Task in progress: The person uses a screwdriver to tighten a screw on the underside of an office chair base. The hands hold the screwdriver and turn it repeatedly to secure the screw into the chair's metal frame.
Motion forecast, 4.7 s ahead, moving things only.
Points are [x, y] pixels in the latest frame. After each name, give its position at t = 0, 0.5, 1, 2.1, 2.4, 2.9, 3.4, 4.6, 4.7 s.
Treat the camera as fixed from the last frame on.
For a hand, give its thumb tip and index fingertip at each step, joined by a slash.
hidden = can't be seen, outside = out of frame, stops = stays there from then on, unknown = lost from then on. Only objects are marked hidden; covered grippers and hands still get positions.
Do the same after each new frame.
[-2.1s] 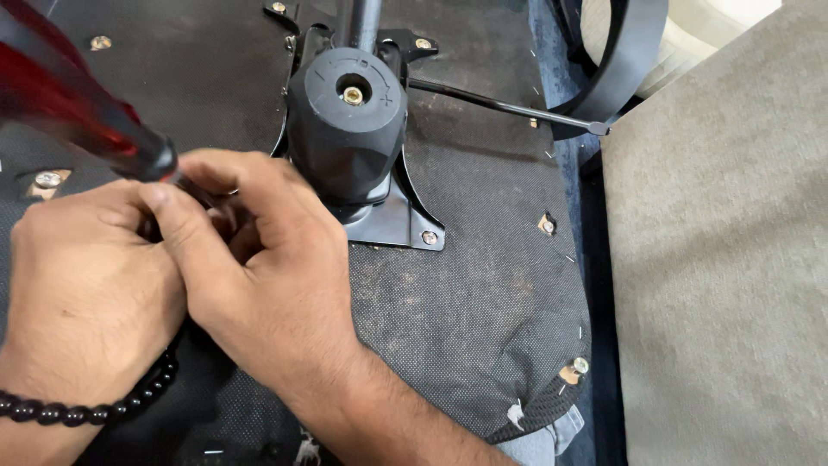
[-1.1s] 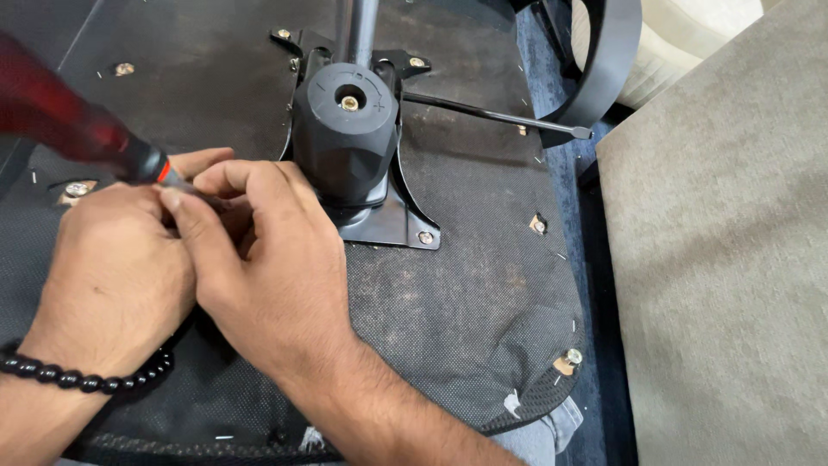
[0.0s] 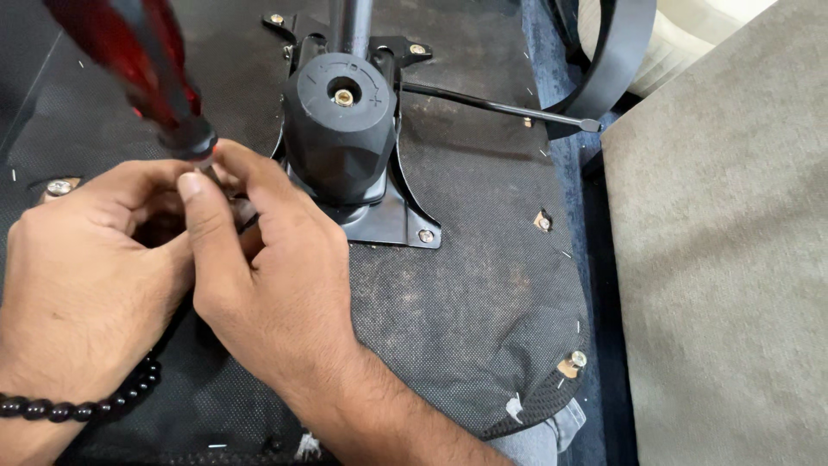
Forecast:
red and black screwdriver: [168, 104] [200, 99] [228, 93] [236, 99] [183, 107] [181, 102] [130, 117] [180, 110] [177, 109]
left hand: [218, 211]/[205, 179] [213, 219]/[198, 184] [218, 216]/[203, 182] [230, 205]/[214, 177] [226, 209]/[213, 187] [225, 202]/[205, 170] [222, 207]/[217, 186] [232, 201]/[230, 156] [234, 199]/[227, 166]
right hand: [197, 196]/[216, 161] [194, 188]/[205, 159] [208, 188]/[211, 160] [221, 176]/[218, 159] [203, 187]/[222, 175] [202, 180]/[211, 166] [192, 200]/[207, 187] [216, 189]/[216, 164] [213, 185]/[211, 161]

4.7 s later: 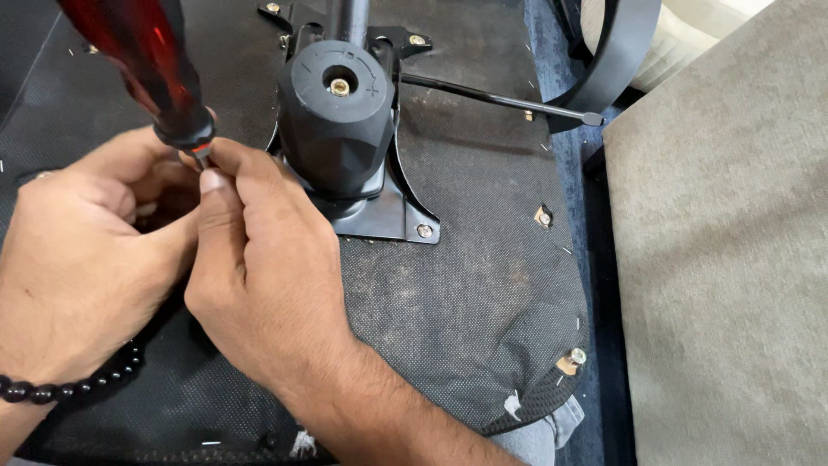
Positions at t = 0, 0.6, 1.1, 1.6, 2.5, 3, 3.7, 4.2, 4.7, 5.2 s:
red and black screwdriver: [171, 98] [165, 100] [155, 102] [135, 110] [89, 121] [140, 84] [197, 82] [206, 100] [211, 112] [182, 93]
left hand: [230, 193]/[224, 158] [223, 196]/[224, 158] [216, 199]/[215, 167] [210, 197]/[217, 173] [203, 204]/[196, 207] [204, 188]/[196, 181] [220, 195]/[217, 172] [207, 201]/[205, 179] [219, 199]/[220, 158] [209, 199]/[223, 159]
right hand: [207, 178]/[206, 153] [193, 184]/[199, 159] [181, 173]/[203, 162] [166, 178]/[203, 162] [164, 188]/[161, 176] [161, 170]/[194, 147] [201, 168]/[201, 144] [188, 178]/[216, 160] [192, 178]/[200, 157] [202, 181]/[201, 149]

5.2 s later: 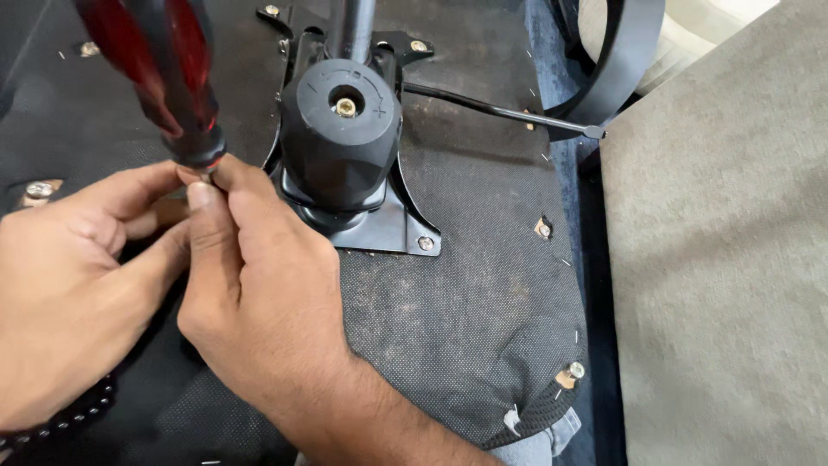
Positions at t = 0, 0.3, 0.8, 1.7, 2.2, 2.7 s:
red and black screwdriver: [181, 114] [233, 100] [210, 53] [205, 229] outside [628, 203]
left hand: [208, 218]/[222, 176] [206, 223]/[209, 208] [201, 235]/[194, 204] [221, 249]/[230, 228] [231, 275]/[207, 228] [290, 240]/[179, 143]
right hand: [202, 207]/[201, 172] [191, 194]/[252, 135] [158, 96]/[224, 4] outside/[200, 355] outside/[257, 425] [576, 200]/[599, 242]

